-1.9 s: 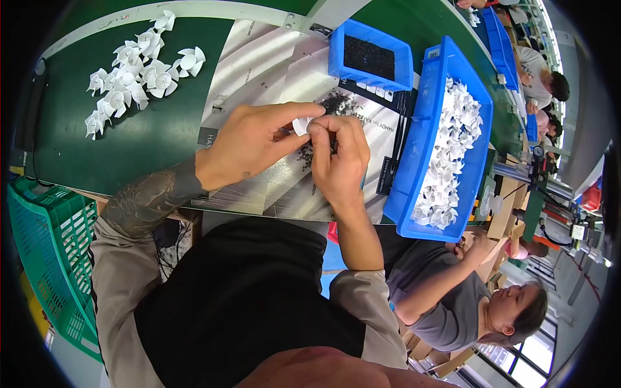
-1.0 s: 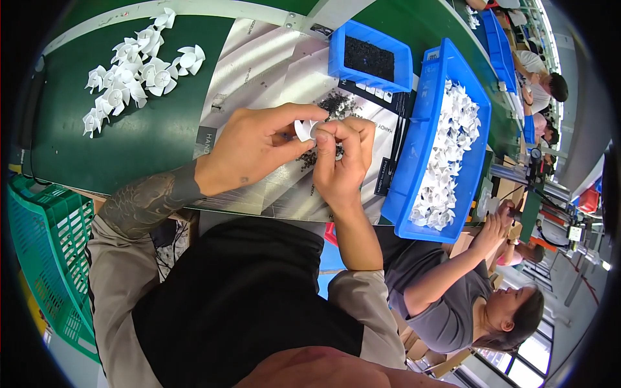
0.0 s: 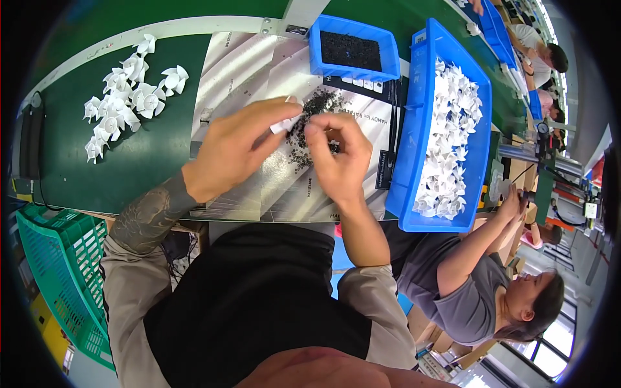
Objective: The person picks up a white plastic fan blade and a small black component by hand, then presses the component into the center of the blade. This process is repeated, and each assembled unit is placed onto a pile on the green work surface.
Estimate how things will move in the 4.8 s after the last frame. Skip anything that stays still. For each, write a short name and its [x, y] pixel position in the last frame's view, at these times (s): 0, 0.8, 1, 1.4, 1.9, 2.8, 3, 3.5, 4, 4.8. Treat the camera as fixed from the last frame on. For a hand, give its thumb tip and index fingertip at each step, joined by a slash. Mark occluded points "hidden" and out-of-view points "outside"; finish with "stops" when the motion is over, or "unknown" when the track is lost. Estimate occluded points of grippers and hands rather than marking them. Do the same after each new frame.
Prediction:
white plastic fan blade: [286, 118] [266, 83] [257, 82] [288, 122] [290, 122] [283, 119] [283, 120] [282, 106] hidden hidden
white plastic fan blade: [175, 79] [175, 79] [175, 79] [175, 79] [175, 79] [175, 79] [175, 79] [175, 79] [175, 79] [249, 10]
left hand: [276, 134]/[295, 109] [253, 94]/[264, 66] [254, 96]/[260, 66] [281, 137]/[284, 106] [280, 141]/[287, 107] [279, 134]/[280, 107] [279, 136]/[278, 110] [282, 129]/[282, 100] [404, 180]/[413, 158] [237, 31]/[232, 24]
right hand: [311, 125]/[316, 118] [281, 143]/[286, 141] [274, 149]/[279, 145] [298, 133]/[304, 130] [292, 131]/[303, 128] [296, 127]/[301, 121] [295, 128]/[298, 123] [319, 113]/[320, 102] [351, 107]/[350, 103] [267, 126]/[270, 124]

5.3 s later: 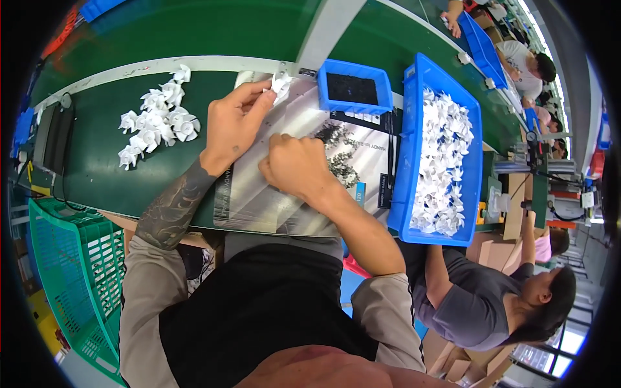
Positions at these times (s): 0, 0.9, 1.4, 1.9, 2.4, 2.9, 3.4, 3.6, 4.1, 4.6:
white plastic fan blade: [278, 88] [314, 131] [314, 132] [311, 135] [307, 134] [309, 123] hidden hidden hidden hidden
white plastic fan blade: [181, 74] [181, 74] [181, 74] [181, 74] [181, 74] [181, 74] [181, 74] [181, 74] [185, 61] [285, 101]
left hand: [272, 95]/[270, 87] [301, 138]/[304, 134] [301, 139]/[305, 136] [300, 135]/[302, 136] [300, 136]/[300, 136] [296, 124]/[297, 124] [363, 163]/[365, 150] [266, 105]/[258, 95] [186, 64]/[187, 51] [280, 107]/[285, 90]
right hand: [283, 153]/[285, 153] [318, 144]/[322, 138] [317, 143]/[322, 138] [313, 140]/[309, 129] [312, 138]/[316, 134] [324, 132]/[324, 122] [348, 126]/[347, 122] [349, 122]/[349, 117] [341, 123]/[340, 119] [319, 132]/[322, 130]

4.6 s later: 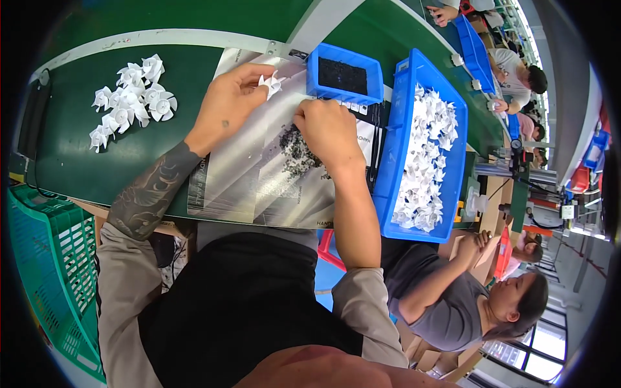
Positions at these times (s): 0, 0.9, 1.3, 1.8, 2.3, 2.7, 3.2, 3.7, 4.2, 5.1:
white plastic fan blade: [272, 84] [291, 112] [294, 116] [271, 75] [276, 83] [279, 95] [295, 120] [286, 106] [278, 80] [278, 82]
left hand: [266, 90]/[272, 73] [283, 119]/[292, 98] [285, 122]/[291, 100] [263, 84]/[268, 68] [268, 85]/[272, 71] [275, 98]/[279, 85] [288, 123]/[293, 111] [280, 114]/[286, 99] [269, 93]/[277, 80] [271, 93]/[276, 80]
right hand: [304, 119]/[307, 117] [306, 126]/[312, 128] [304, 127]/[310, 129] [312, 117]/[310, 121] [294, 128]/[299, 126] [295, 136]/[299, 138] [307, 134]/[311, 137] [313, 122]/[315, 118] [288, 138]/[290, 135] [283, 142]/[286, 139]

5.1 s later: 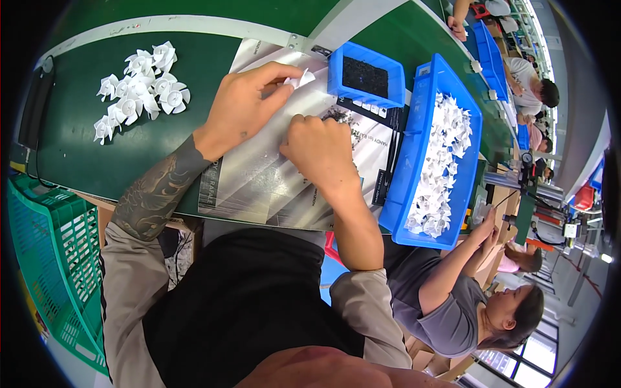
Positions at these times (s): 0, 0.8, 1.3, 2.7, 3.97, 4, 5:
white plastic fan blade: [300, 79] [316, 115] [318, 114] [312, 109] [325, 118] [347, 130] hidden
white plastic fan blade: [164, 56] [164, 56] [164, 56] [164, 56] [164, 56] [164, 56] [168, 44]
left hand: [291, 89]/[297, 76] [306, 122]/[313, 108] [307, 121]/[314, 107] [298, 106]/[302, 98] [310, 110]/[315, 99] [343, 132]/[350, 119] [173, 42]/[163, 30]
right hand: [297, 139]/[301, 136] [319, 125]/[327, 122] [316, 124]/[328, 120] [312, 128]/[319, 118] [354, 110]/[356, 104] [355, 109]/[357, 104] [339, 111]/[338, 106]

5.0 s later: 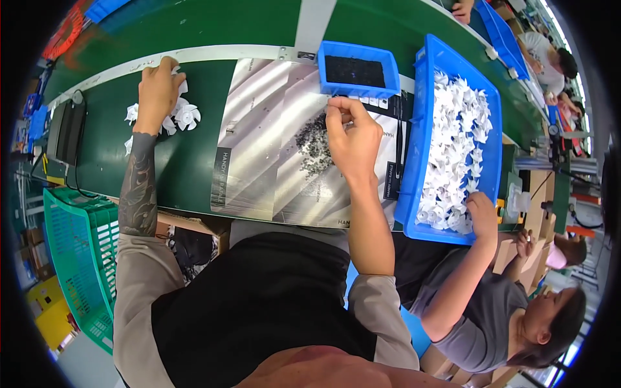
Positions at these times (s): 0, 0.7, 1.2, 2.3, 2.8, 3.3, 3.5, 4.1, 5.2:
white plastic fan blade: [178, 76] [208, 90] [259, 116] [289, 115] [287, 109] [293, 111] [314, 105] hidden hidden
white plastic fan blade: hidden hidden [179, 89] [179, 89] [179, 89] [179, 89] [179, 89] [179, 89] [268, 73]
left hand: [183, 74]/[172, 65] [228, 38]/[223, 20] [293, 118]/[300, 94] [298, 128]/[311, 106] [295, 121]/[303, 100] [292, 122]/[300, 104] [307, 113]/[317, 92] [260, 92]/[262, 78] [268, 79]/[269, 67]
right hand: [331, 108]/[330, 104] [263, 123]/[273, 119] [324, 131]/[326, 133] [316, 128]/[325, 114] [317, 125]/[322, 114] [310, 124]/[310, 118] [345, 110]/[343, 102] [352, 104]/[352, 101] [302, 150]/[308, 147]

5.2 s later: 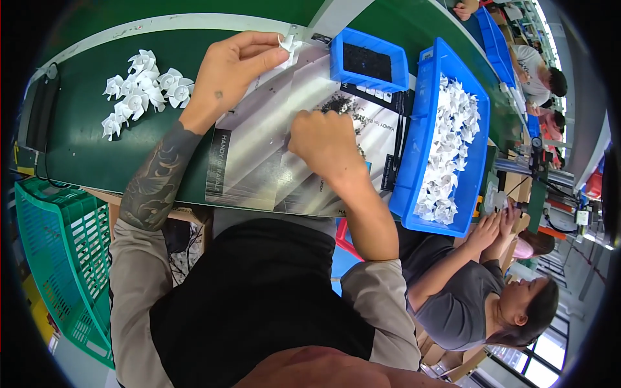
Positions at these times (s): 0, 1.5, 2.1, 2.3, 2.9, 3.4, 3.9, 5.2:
white plastic fan blade: [286, 49] [309, 88] [323, 109] [322, 108] [320, 115] [315, 103] [317, 88] hidden
white plastic fan blade: [180, 91] [180, 91] [180, 91] [180, 91] [180, 91] [180, 91] [180, 91] [312, 57]
left hand: [283, 56]/[281, 42] [303, 88]/[307, 78] [315, 118]/[322, 99] [314, 118]/[321, 99] [310, 117]/[319, 102] [309, 110]/[313, 96] [309, 91]/[315, 78] [312, 69]/[290, 49]
right hand: [302, 134]/[308, 131] [325, 116]/[327, 118] [328, 116]/[334, 120] [326, 115]/[334, 119] [320, 120]/[329, 101] [318, 113]/[322, 111] [334, 104]/[334, 94] [306, 138]/[308, 136]

